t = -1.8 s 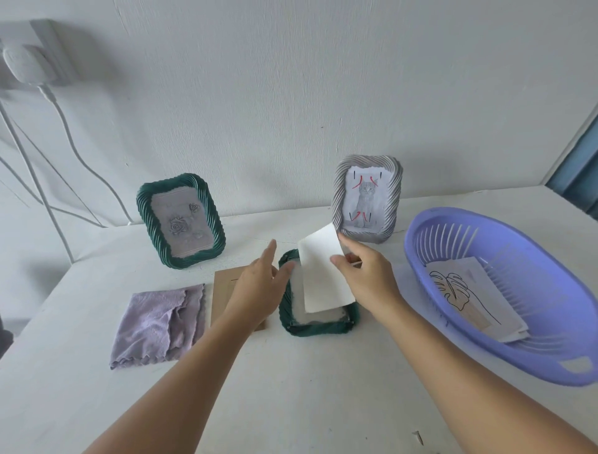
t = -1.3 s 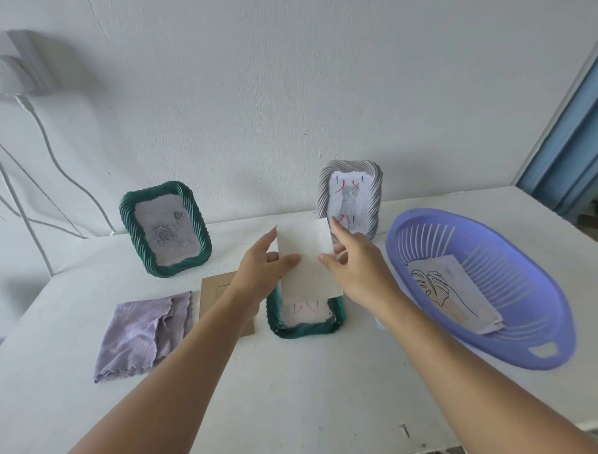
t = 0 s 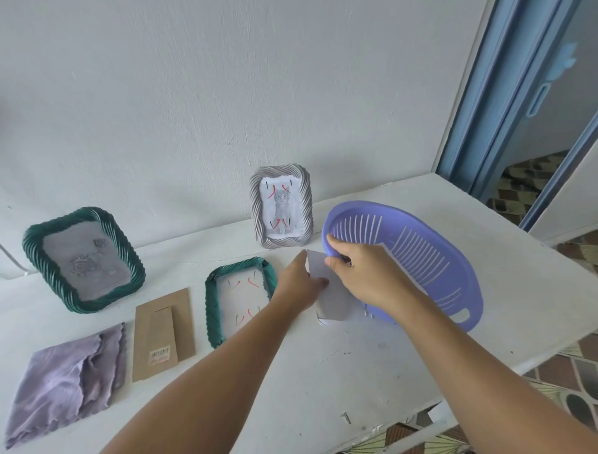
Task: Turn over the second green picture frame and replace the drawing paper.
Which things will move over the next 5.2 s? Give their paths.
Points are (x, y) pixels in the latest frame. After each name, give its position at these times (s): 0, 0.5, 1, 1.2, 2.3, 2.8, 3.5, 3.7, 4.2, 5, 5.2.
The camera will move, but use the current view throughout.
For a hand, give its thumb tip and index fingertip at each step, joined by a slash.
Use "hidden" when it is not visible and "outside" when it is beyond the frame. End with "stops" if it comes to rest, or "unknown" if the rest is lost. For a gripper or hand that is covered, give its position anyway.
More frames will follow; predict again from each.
white paper sheet: (329, 288) (331, 308) (331, 308) (331, 308) (331, 308) (331, 308) (331, 308) (331, 308) hidden hidden hidden
leaf drawing paper: (373, 283) (373, 283) (373, 283) (373, 283) (378, 276) (381, 271) (263, 248) (228, 285) (225, 290) (239, 298) (240, 299)
left hand: (327, 278)/(304, 249) (306, 248)/(292, 237) (351, 260)/(329, 233) (348, 264)/(338, 240) (350, 263)/(338, 238) (350, 260)/(338, 236) (230, 232)/(246, 246) (207, 252)/(220, 256) (211, 281)/(198, 245) (227, 293)/(227, 272) (229, 295)/(228, 275)
right hand: (330, 254)/(329, 229) (328, 255)/(329, 238) (369, 282)/(375, 248) (371, 288)/(378, 254) (377, 282)/(390, 242) (378, 247)/(387, 248) (251, 246)/(256, 227) (242, 259)/(233, 224) (236, 279)/(230, 251) (251, 290)/(248, 270) (252, 292)/(249, 272)

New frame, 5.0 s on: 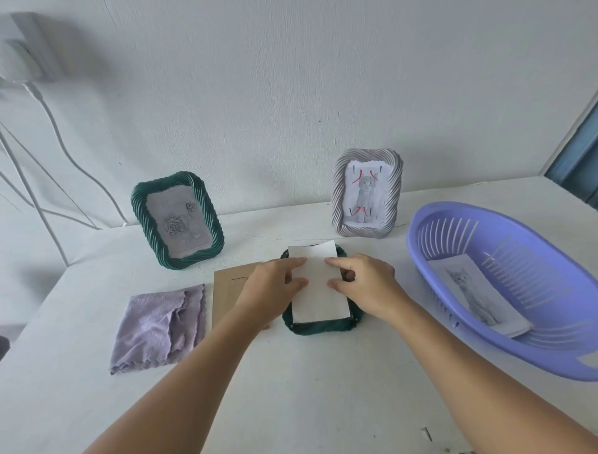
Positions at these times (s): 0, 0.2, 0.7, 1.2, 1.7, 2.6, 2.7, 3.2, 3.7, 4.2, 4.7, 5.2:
leaf drawing paper: (318, 282) (318, 283) (319, 286) (319, 286) (319, 287) (323, 311) (323, 311) (323, 311) hidden hidden hidden hidden
brown cardboard frame backing: (234, 291) (234, 291) (234, 291) (234, 291) (243, 298) (297, 255) (306, 251) (315, 268) (320, 282) (320, 284) stops
left hand: (304, 274)/(304, 254) (304, 276)/(304, 257) (306, 278)/(299, 261) (305, 278)/(297, 260) (254, 284)/(234, 267) (293, 237)/(281, 215) (284, 236)/(273, 212) (293, 263)/(281, 229) (301, 282)/(288, 246) (305, 282)/(290, 247) (303, 286)/(293, 260) (288, 265)/(282, 253)
right hand: (329, 275)/(326, 255) (328, 278)/(326, 257) (330, 281)/(331, 261) (330, 280)/(330, 262) (331, 281)/(331, 263) (314, 250)/(318, 208) (323, 248)/(329, 206) (330, 260)/(333, 222) (334, 273)/(336, 238) (335, 273)/(336, 240) (334, 281)/(335, 252) (340, 263)/(340, 241)

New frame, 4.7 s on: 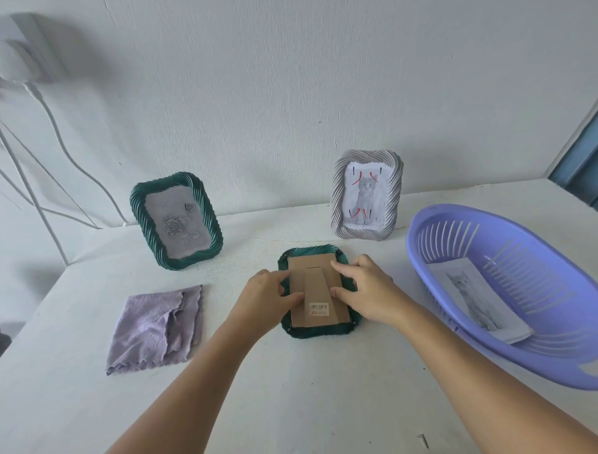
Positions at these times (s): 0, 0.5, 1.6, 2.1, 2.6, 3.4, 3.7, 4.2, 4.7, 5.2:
left hand: (301, 288)/(291, 262) (286, 267)/(280, 254) (292, 271)/(283, 255) (292, 270)/(284, 254) (292, 270)/(287, 255) (296, 316)/(298, 296) (298, 330)/(299, 309) (297, 326)/(298, 314) (305, 301)/(305, 282) (311, 306)/(305, 277)
right hand: (332, 283)/(334, 254) (339, 265)/(338, 243) (334, 265)/(340, 248) (334, 266)/(340, 247) (334, 266)/(338, 253) (314, 297)/(314, 272) (311, 300)/(315, 273) (310, 301)/(314, 273) (311, 301)/(314, 273) (335, 321)/(321, 286)

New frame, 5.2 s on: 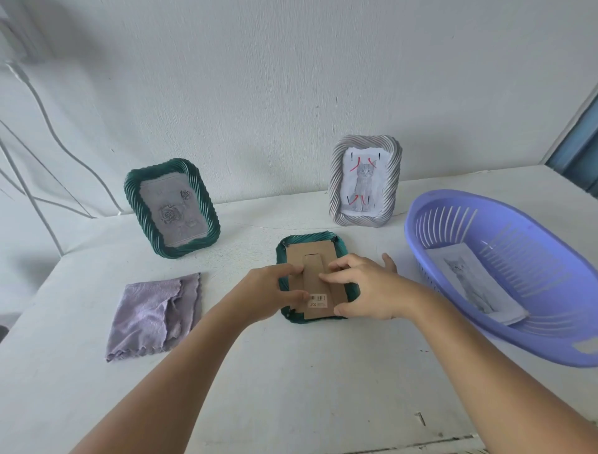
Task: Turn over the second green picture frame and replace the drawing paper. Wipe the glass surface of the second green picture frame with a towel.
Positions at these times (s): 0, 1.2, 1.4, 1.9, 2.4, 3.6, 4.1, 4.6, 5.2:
green woven picture frame: (315, 277) (317, 277) (316, 277) (300, 244) (284, 225) (284, 270) (285, 288) stops
leaf drawing paper: hidden hidden hidden hidden hidden (282, 268) (283, 285) stops
brown cardboard frame backing: (314, 278) (316, 277) (315, 277) (299, 247) (282, 235) hidden hidden hidden hidden
left hand: (310, 292)/(303, 264) (299, 279)/(265, 251) (305, 280)/(284, 269) (292, 271)/(250, 215) (284, 205)/(254, 191) (263, 266)/(235, 226) (260, 270)/(243, 247) (221, 264)/(209, 239) (169, 287)/(175, 284)
right hand: (334, 307)/(319, 273) (347, 260)/(350, 243) (347, 265)/(349, 256) (333, 254)/(337, 208) (301, 239)/(304, 195) (301, 253)/(309, 215) (301, 266)/(307, 240) stops

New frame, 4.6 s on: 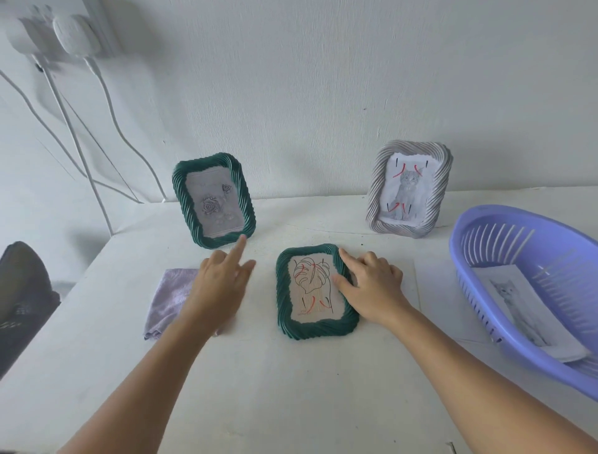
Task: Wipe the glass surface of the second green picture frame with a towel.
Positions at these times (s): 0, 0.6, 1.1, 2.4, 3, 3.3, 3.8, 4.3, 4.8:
leaf drawing paper: (315, 287) (313, 289) (313, 289) (296, 300) stops
lilac cloth towel: (175, 301) (197, 304) (204, 306) (284, 270) (325, 289) (327, 282) (313, 283) (312, 283) (317, 282)
left hand: (256, 260)/(246, 234) (205, 276)/(210, 274) (230, 276)/(232, 274) (266, 273)/(254, 244) (293, 285)/(281, 262) (303, 283)/(283, 246) (294, 332)/(279, 257) stops
right hand: (336, 270)/(342, 244) (336, 270)/(341, 244) (336, 270)/(341, 244) (294, 243)/(298, 205) (336, 266)/(341, 233) (339, 260)/(339, 234) (311, 282)/(309, 267) (317, 279)/(308, 271) (318, 278)/(309, 268)

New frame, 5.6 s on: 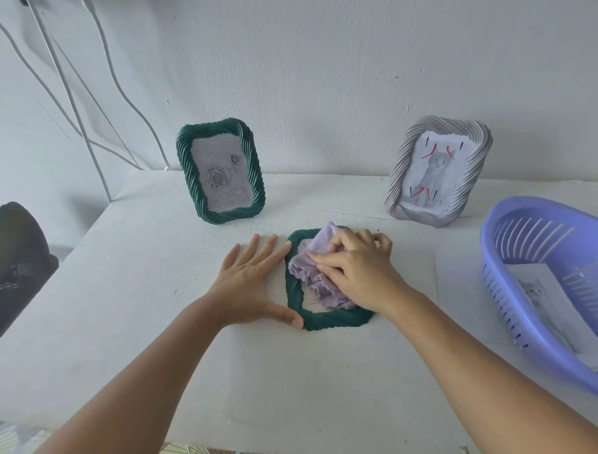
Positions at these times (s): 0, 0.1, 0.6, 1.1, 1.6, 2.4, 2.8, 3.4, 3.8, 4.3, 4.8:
lilac cloth towel: (320, 267) (334, 266) (331, 256) (317, 253) (313, 256) (342, 259) (347, 270) (321, 283) (326, 277) (320, 285) (320, 295)
right hand: (319, 263)/(309, 254) (331, 261)/(322, 251) (329, 251)/(321, 242) (316, 248)/(309, 240) (310, 248)/(302, 241) (342, 245)/(338, 241) (344, 264)/(337, 253) (319, 276)/(308, 268) (320, 272)/(311, 262) (316, 277)/(305, 269) (316, 285)/(305, 277)

